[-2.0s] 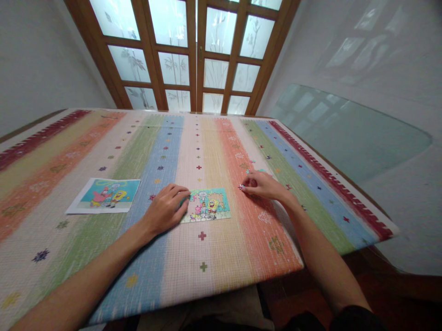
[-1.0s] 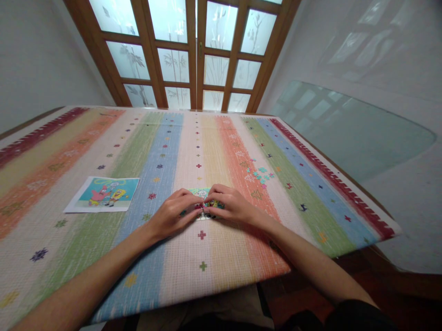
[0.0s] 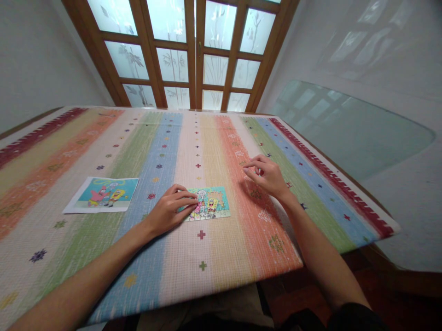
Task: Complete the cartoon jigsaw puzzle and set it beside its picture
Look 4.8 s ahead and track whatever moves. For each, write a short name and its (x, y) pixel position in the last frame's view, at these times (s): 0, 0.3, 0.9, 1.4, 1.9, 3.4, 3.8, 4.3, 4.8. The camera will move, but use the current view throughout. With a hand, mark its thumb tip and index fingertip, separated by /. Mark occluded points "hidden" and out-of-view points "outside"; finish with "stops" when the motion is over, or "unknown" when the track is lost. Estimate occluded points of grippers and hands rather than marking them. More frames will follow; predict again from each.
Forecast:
pale turquoise jigsaw piece: hidden hidden hidden hidden (248, 169) (197, 198) (199, 196) hidden hidden
left hand: (197, 206)/(201, 205) (196, 207)/(200, 207) (197, 212)/(202, 210) (193, 206)/(199, 198) (186, 199)/(192, 190) (192, 203)/(197, 200) (194, 205)/(201, 199) (196, 209)/(202, 201) (199, 210)/(202, 205)
right hand: (245, 168)/(243, 170) (254, 163)/(253, 166) (269, 172)/(269, 173) (261, 186)/(268, 188) (250, 170)/(247, 169) (198, 199)/(201, 199) (205, 199)/(198, 200) (227, 177)/(218, 180) (258, 161)/(253, 157)

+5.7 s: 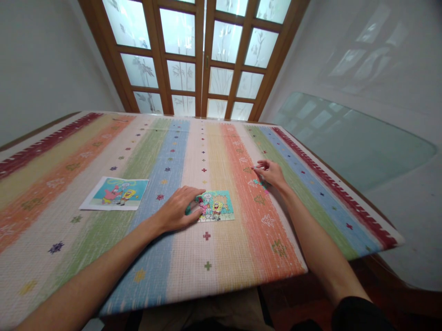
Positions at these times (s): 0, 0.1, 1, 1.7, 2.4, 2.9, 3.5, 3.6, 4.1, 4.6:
turquoise patterned jigsaw piece: (253, 169) (249, 171) (208, 197) (211, 197) (210, 201) (210, 201) hidden hidden hidden hidden
left hand: (201, 209)/(206, 195) (201, 208)/(205, 195) (202, 207)/(206, 199) (198, 209)/(195, 207) (200, 209)/(194, 203) (202, 208)/(200, 208) stops
right hand: (252, 168)/(255, 165) (248, 168)/(252, 164) (210, 202)/(205, 193) (214, 199)/(211, 198) (214, 202)/(211, 204) (213, 203)/(211, 205) (241, 174)/(238, 175) (250, 168)/(247, 169) (272, 164)/(270, 165) (267, 177)/(262, 175)

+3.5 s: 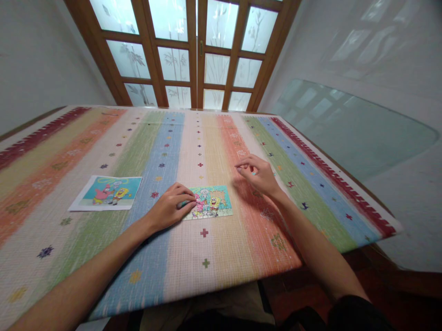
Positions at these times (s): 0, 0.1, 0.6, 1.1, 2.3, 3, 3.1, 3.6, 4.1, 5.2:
turquoise jigsaw piece: hidden hidden hidden (263, 168) (249, 173) (222, 197) (222, 197) (221, 197) (221, 196) hidden
left hand: (197, 203)/(198, 205) (197, 204)/(198, 206) (197, 204)/(198, 205) (198, 205)/(198, 204) (181, 193)/(189, 187) (182, 195)/(188, 192) (183, 196)/(189, 192) (184, 196)/(190, 193) (190, 200)/(195, 197) (190, 199)/(193, 194)
right hand: (238, 168)/(235, 169) (248, 161)/(245, 162) (271, 157)/(269, 158) (266, 170)/(261, 167) (250, 169)/(248, 170) (224, 198)/(222, 196) (223, 198)/(222, 196) (223, 198)/(222, 201) (223, 198)/(221, 200) (246, 176)/(247, 179)

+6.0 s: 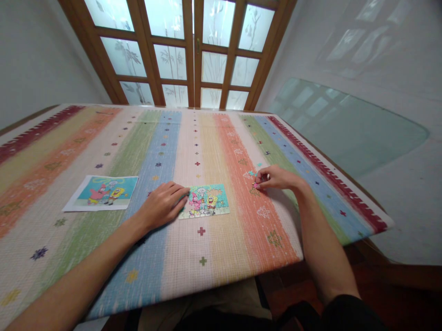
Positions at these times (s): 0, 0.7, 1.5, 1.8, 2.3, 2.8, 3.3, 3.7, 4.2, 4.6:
pink jigsaw piece: (256, 185) (196, 199) (193, 204) (193, 205) (193, 205) (193, 204) (194, 203) (194, 203) (194, 203) hidden
turquoise and pink jigsaw piece: hidden hidden hidden hidden hidden hidden hidden (252, 172) (246, 175) (197, 197)
left hand: (187, 199)/(190, 194) (185, 200)/(191, 195) (189, 205)/(193, 205) (188, 205)/(192, 206) (189, 206)/(191, 207) (189, 205)/(191, 205) (185, 199)/(189, 200) stops
right hand: (254, 188)/(260, 187) (198, 204)/(195, 206) (202, 207)/(195, 209) (201, 209)/(195, 211) (201, 211)/(196, 212) (204, 207)/(194, 208) (247, 169)/(246, 170) (254, 176)/(256, 176) (245, 173)/(246, 172) (199, 202)/(196, 202)

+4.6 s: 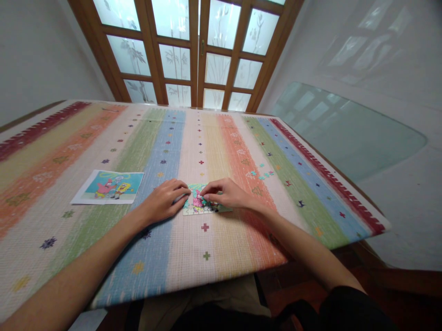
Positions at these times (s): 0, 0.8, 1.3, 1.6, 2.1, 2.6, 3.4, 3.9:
turquoise and pink jigsaw piece: (200, 195) (195, 197) (192, 201) (192, 202) hidden hidden hidden hidden
turquoise and green jigsaw piece: hidden hidden hidden hidden (270, 172) (270, 172) (271, 174) (220, 184)
left hand: (187, 197)/(191, 196) (190, 204)/(190, 198) (187, 201)/(190, 198) (185, 200)/(190, 197) (189, 205)/(190, 198) (188, 205)/(192, 206) (192, 203)/(194, 201) (195, 200)/(195, 189)
right hand: (203, 199)/(199, 199) (198, 198)/(194, 201) (202, 211)/(191, 213) (199, 213)/(191, 214) (222, 187)/(210, 186) (273, 168)/(268, 166) (271, 172)/(272, 173) (220, 187)/(224, 185)

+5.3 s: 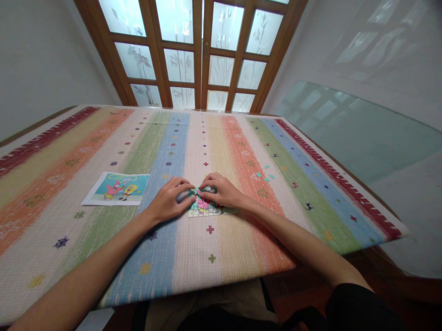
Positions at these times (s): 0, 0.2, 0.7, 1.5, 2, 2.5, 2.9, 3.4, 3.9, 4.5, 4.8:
turquoise jigsaw piece: (267, 167) (267, 167) (267, 167) (267, 167) (267, 167) (267, 167) (267, 167) (269, 167) (254, 173) (223, 189) (222, 189)
left hand: (195, 197)/(196, 191) (194, 198)/(198, 194) (194, 198)/(198, 198) (195, 202)/(198, 204) (195, 200)/(196, 202) stops
right hand: (199, 195)/(199, 193) (198, 196)/(197, 194) (209, 192)/(206, 192) (209, 194)/(207, 193) (209, 194)/(207, 193) (229, 180)/(227, 180) (275, 170)/(273, 169) (266, 168)/(267, 168) (253, 171)/(254, 172) (223, 190)/(221, 192) (223, 189)/(222, 191)

